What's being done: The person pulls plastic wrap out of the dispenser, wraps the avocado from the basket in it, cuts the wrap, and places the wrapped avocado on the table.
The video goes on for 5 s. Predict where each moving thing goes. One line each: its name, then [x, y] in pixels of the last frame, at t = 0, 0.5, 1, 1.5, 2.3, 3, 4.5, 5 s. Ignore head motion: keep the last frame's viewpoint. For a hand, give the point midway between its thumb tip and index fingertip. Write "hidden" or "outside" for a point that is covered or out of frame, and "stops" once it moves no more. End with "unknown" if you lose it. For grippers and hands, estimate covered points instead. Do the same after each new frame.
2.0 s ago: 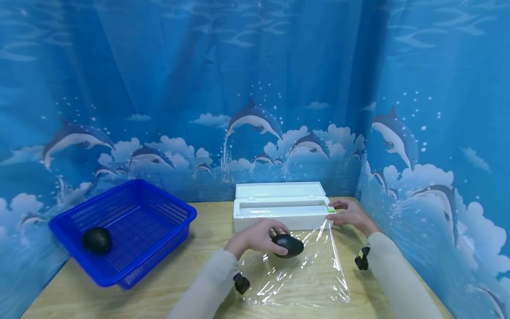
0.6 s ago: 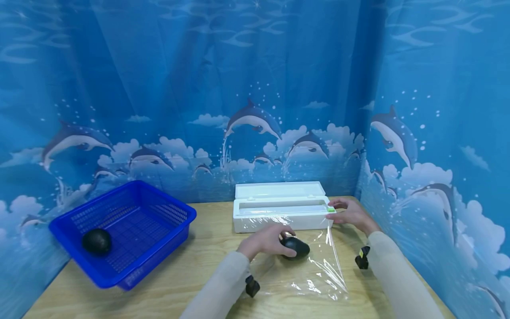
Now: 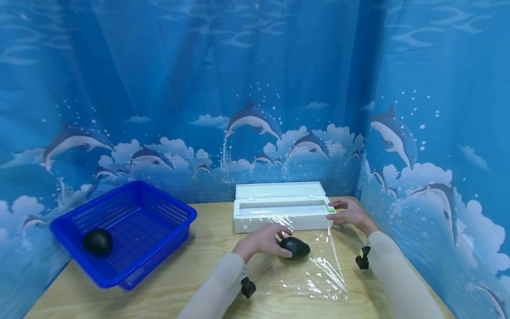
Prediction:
clear plastic wrap sheet: [296, 261] [296, 261] [296, 261] [296, 260] [294, 251] [294, 249] [295, 239] [295, 238]
left hand: [291, 246] [277, 258] [277, 288] [273, 289] [273, 267] [270, 261] [264, 244] [264, 245]
right hand: [326, 211] [326, 212] [329, 208] [324, 220] [313, 272] [316, 279] [338, 245] [340, 248]

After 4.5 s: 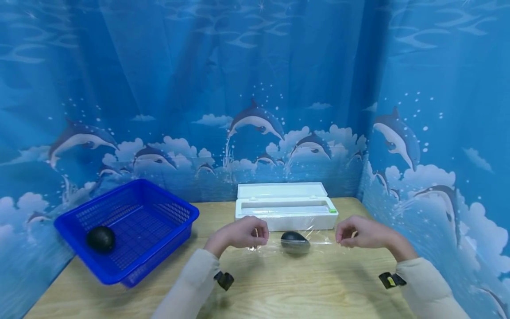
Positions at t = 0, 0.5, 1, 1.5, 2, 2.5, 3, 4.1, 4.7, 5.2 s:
left hand: [266, 243] [266, 245] [265, 257] [266, 259] [267, 253] [270, 230] [267, 229] [294, 239] stops
right hand: [339, 245] [342, 248] [346, 263] [347, 263] [344, 254] [334, 230] [327, 226] [303, 230] [296, 241] [296, 243]

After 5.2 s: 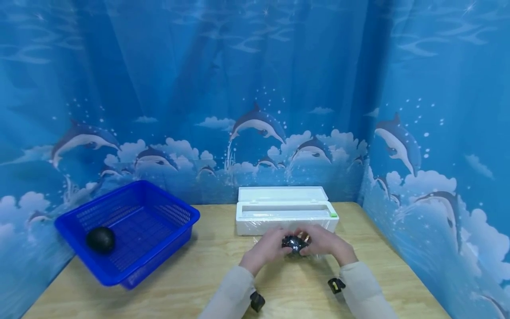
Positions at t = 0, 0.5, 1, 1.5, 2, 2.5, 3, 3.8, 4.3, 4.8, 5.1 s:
right hand: [297, 246] [295, 243] [293, 242] [291, 240] [290, 238] [291, 239] [291, 239] [296, 240] [298, 237] [304, 231] [319, 221]

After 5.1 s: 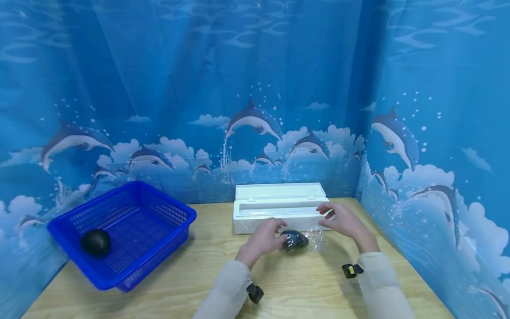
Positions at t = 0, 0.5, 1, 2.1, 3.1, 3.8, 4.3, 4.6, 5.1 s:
green sliding cutter: [331, 211] [331, 211] [331, 211] [331, 211] [331, 211] hidden hidden hidden [310, 213]
left hand: [287, 232] [287, 232] [285, 231] [302, 214] [329, 214] [331, 218] [331, 220] [327, 219] [315, 219]
right hand: [317, 218] [328, 213] stops

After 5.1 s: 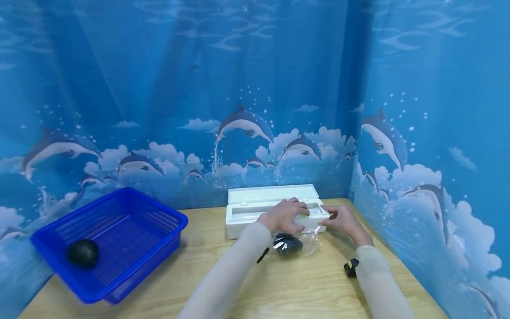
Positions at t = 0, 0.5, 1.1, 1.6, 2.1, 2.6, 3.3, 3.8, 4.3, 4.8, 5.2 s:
green sliding cutter: [303, 215] [286, 216] [276, 217] [269, 218] [253, 220] [246, 221] [229, 220] stops
left hand: [308, 221] [292, 222] [283, 223] [277, 224] [262, 225] [257, 225] [235, 226] [257, 227] [286, 242] [285, 239] [282, 243]
right hand: [320, 214] [320, 214] [319, 215] [320, 215] [319, 215] [320, 215] [319, 215] [320, 215] [321, 211] [308, 209] [291, 233]

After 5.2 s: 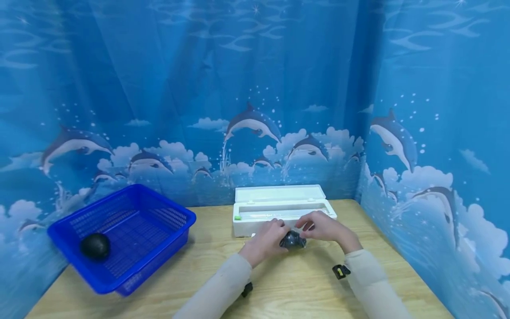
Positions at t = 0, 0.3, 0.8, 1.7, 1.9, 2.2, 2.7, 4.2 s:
dark avocado: [292, 240] [286, 244] [279, 251] [272, 256] [269, 258] [267, 261] [265, 262] [273, 261]
clear plastic wrap sheet: [292, 240] [286, 244] [277, 252] [279, 263] [276, 267] [269, 270] [268, 271] [277, 270]
left hand: [288, 242] [284, 248] [275, 255] [269, 250] [267, 246] [264, 254] [263, 254] [275, 255]
right hand: [297, 233] [290, 244] [282, 249] [270, 253] [267, 254] [269, 258] [263, 253] [273, 256]

